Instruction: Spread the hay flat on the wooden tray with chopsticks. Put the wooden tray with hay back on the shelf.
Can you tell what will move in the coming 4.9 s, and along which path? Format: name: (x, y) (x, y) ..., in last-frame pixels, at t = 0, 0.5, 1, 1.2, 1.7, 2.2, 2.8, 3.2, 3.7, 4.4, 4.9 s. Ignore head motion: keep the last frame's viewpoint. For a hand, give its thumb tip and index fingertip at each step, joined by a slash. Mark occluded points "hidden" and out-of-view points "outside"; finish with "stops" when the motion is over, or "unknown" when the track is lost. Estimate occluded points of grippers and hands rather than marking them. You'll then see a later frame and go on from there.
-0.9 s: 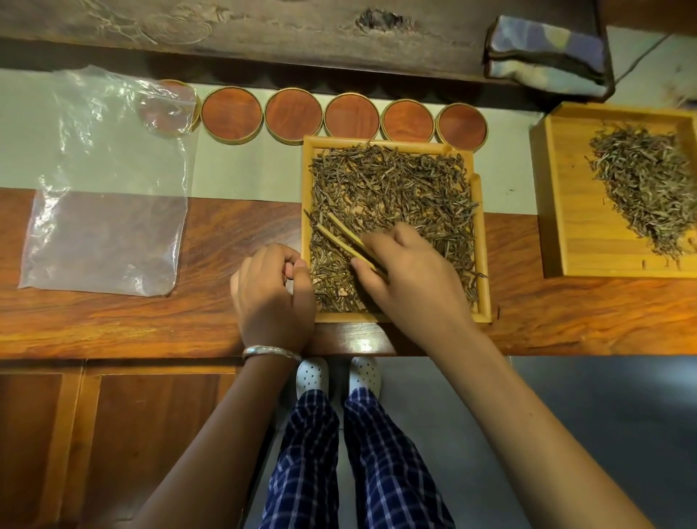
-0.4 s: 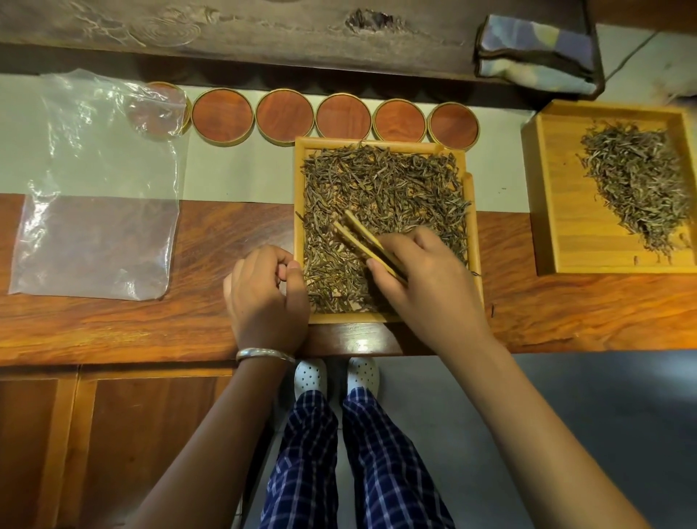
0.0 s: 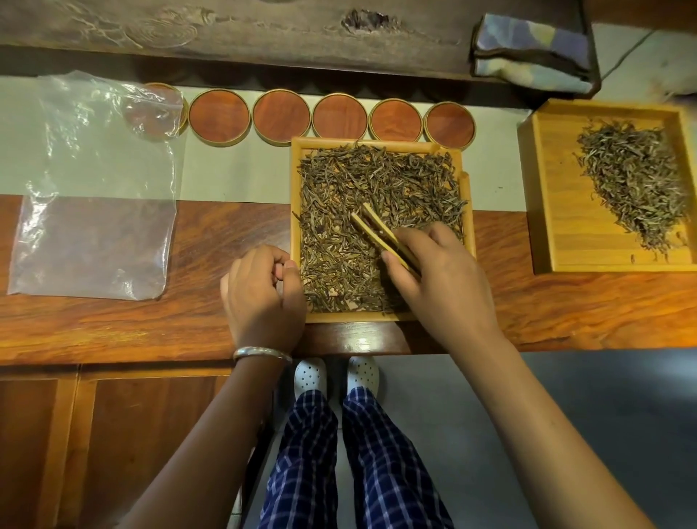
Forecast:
bamboo tongs: (387, 239) (407, 235) outside outside outside outside outside outside outside hidden hidden
wooden tray covered with evenly spread hay: (382, 229) (382, 229) (382, 229) (382, 229) (382, 229) (382, 229) (387, 232) (371, 212) outside hidden hidden
left hand: (285, 267)/(289, 272) (288, 267)/(291, 274) (287, 257)/(294, 252) (286, 263)/(289, 247) (289, 259)/(293, 241) (288, 253)/(292, 237) (289, 254)/(297, 226) (258, 242)/(262, 208) outside unknown
right hand: (387, 250)/(394, 230) (406, 259)/(410, 238) (366, 36)/(368, 16) (345, 41)/(348, 29) (367, 46)/(370, 7) (507, 245)/(489, 219) (477, 228)/(470, 237) (477, 206)/(476, 219) outside unknown

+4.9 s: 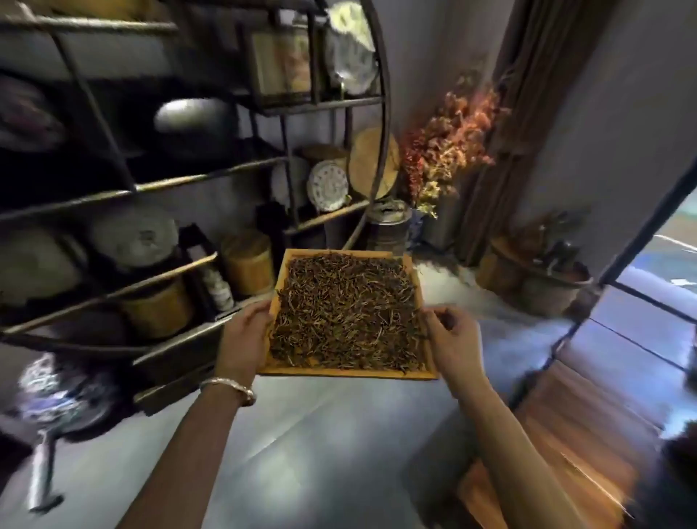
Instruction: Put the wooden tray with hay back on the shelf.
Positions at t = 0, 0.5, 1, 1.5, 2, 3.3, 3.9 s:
wooden tray covered with evenly spread hay: (348, 312) (74, 288) (54, 227) (56, 202) (47, 203) (44, 189) (43, 180)
left hand: (270, 315)/(284, 302) outside outside outside outside (15, 233)/outside (15, 220)/outside
right hand: (424, 311)/(417, 318) (158, 260)/(154, 266) (117, 205)/(114, 209) (109, 186)/(108, 191) (101, 191)/(98, 194) (98, 208)/(101, 197) (99, 198)/(95, 184)

